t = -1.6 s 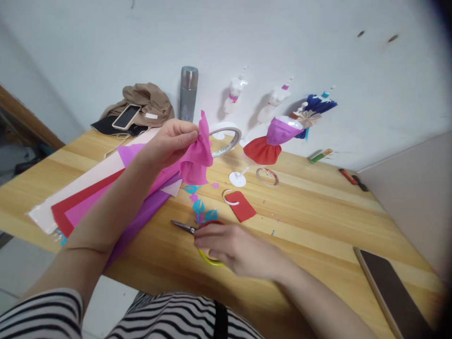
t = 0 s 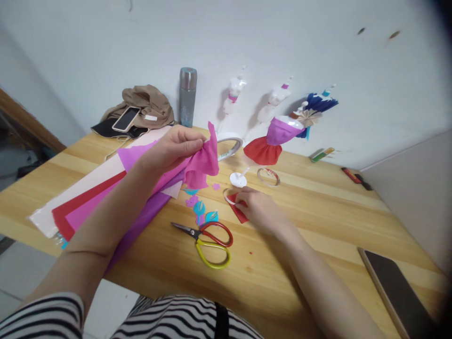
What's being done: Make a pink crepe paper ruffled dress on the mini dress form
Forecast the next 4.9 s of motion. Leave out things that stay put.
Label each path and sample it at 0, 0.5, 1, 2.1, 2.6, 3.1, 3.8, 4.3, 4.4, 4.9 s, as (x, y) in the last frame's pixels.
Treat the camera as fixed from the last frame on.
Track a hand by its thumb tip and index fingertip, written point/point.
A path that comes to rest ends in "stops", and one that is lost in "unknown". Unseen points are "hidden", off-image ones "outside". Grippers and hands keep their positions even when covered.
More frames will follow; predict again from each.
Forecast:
pink crepe paper ruffle: (202, 162) (215, 178) (236, 196) (238, 202) stops
white tape roll: (226, 147) (236, 163) (234, 169) (240, 174) stops
curled white tape strip: (235, 197) (249, 202) (268, 208) hidden hidden hidden hidden hidden hidden hidden
left hand: (206, 142)/(197, 159) (223, 163)/(206, 175) (233, 183)/(215, 192) (238, 189)/(227, 196) stops

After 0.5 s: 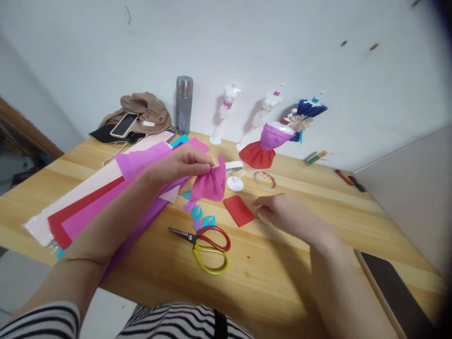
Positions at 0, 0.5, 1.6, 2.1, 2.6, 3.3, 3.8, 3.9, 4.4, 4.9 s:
pink crepe paper ruffle: (210, 184) (231, 201) (234, 206) (233, 210) (236, 210) (235, 208) stops
white tape roll: (230, 169) (229, 175) (235, 179) stops
curled white tape strip: (244, 206) (262, 213) hidden hidden hidden hidden hidden hidden hidden hidden
left hand: (217, 170)/(202, 181) (228, 187)/(211, 197) (233, 193)/(223, 201) (233, 195)/(223, 202) (235, 195)/(223, 202) (235, 196)/(225, 206) (236, 196)/(225, 206) (236, 197)/(224, 207) (236, 194)/(224, 204) (237, 193)/(218, 202)

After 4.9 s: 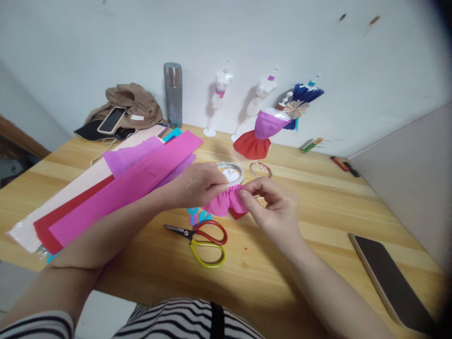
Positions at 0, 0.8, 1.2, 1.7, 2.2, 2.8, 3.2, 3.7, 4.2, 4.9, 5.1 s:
pink crepe paper ruffle: (227, 202) (227, 197) (228, 198) (231, 193) (227, 188) (229, 195) (226, 196) (225, 197) (227, 198) stops
white tape roll: (229, 174) (227, 172) (228, 174) (226, 170) (219, 167) (225, 170) stops
left hand: (230, 186)/(211, 196) (225, 182)/(209, 193) (224, 182)/(208, 192) (224, 178)/(207, 188) (220, 173)/(210, 184) (224, 182)/(211, 191) (223, 183)/(210, 191) (224, 183)/(211, 192) stops
right hand: (241, 189)/(244, 198) (239, 185)/(244, 198) (234, 193)/(237, 202) (231, 199)/(233, 207) (221, 202)/(228, 205) (244, 177)/(245, 185) (233, 187)/(239, 192) (232, 187)/(239, 194) (232, 184)/(239, 191) (235, 184)/(241, 192) (237, 184)/(243, 192)

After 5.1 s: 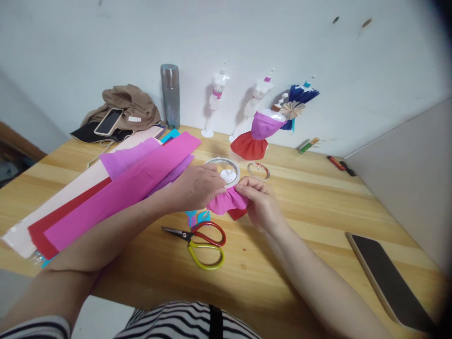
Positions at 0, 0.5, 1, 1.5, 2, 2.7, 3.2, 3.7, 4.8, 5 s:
pink crepe paper ruffle: (227, 201) (223, 199) (225, 197) (229, 204) (221, 205) (229, 154) (235, 157) (235, 168) (220, 173) (222, 173)
white tape roll: (223, 173) (223, 173) (223, 171) (228, 181) (226, 204) (225, 181) (231, 171) (253, 175) (235, 169) (236, 167)
left hand: (223, 188)/(211, 195) (220, 184)/(209, 193) (222, 184)/(210, 192) (223, 187)/(208, 194) (229, 191)/(212, 203) (213, 164)/(217, 177) (199, 153)/(204, 159) (238, 199)/(235, 203) (239, 193)/(235, 194) (237, 186)/(234, 186)
right hand: (234, 185)/(241, 193) (228, 187)/(237, 198) (232, 185)/(237, 195) (251, 173)/(252, 196) (241, 187)/(237, 199) (245, 184)/(242, 179) (251, 180)/(245, 181) (254, 188)/(248, 186) (246, 183)/(238, 184) (247, 182)/(239, 184)

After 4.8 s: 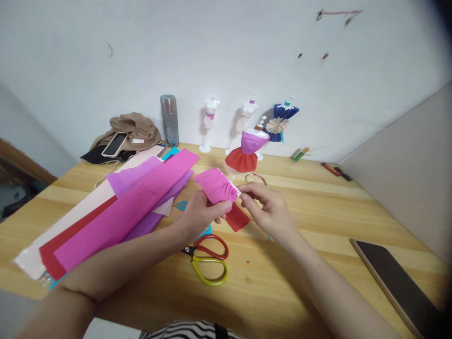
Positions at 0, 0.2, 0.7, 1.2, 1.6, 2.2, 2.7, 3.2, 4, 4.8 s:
pink crepe paper ruffle: (217, 186) (218, 187) (221, 183) (221, 183) (222, 185) (221, 191) (225, 195) (223, 202) (220, 221) (206, 207)
white tape roll: (230, 182) (230, 180) (233, 175) (233, 175) (234, 177) (235, 179) (239, 181) (238, 185) (224, 202) (220, 190)
left hand: (234, 203)/(231, 205) (231, 198)/(230, 197) (225, 188)/(219, 198) (226, 191)/(219, 199) (225, 190)/(220, 197) (209, 181)/(213, 192) (215, 193)/(212, 197) (205, 182)/(209, 184) (225, 196)/(222, 198) (209, 172)/(211, 180)
right hand: (241, 194)/(234, 196) (242, 194)/(235, 196) (245, 190)/(237, 190) (245, 188)/(239, 190) (247, 189)/(240, 190) (250, 193)/(241, 193) (254, 192)/(246, 194) (253, 195)/(244, 195) (242, 205)/(233, 208) (238, 201)/(229, 201)

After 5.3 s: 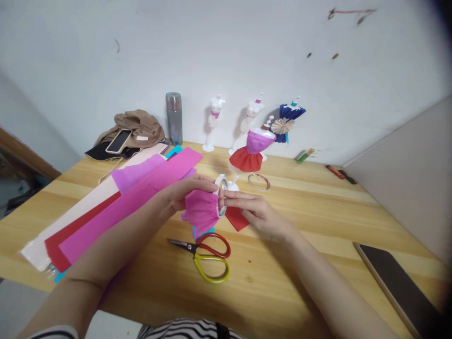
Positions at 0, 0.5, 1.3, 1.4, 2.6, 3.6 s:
pink crepe paper ruffle: (201, 210) (191, 193) (208, 218) (212, 222) (245, 233) (258, 212)
white tape roll: (222, 196) (211, 175) (229, 204) (232, 206) (257, 210) (273, 195)
left hand: (220, 189)/(222, 202) (203, 171)/(205, 182) unknown
right hand: (240, 206)/(219, 207) (255, 189)/(259, 196) (237, 197)/(233, 193) (238, 199)/(237, 196) (258, 200)/(253, 198) (276, 189)/(272, 188)

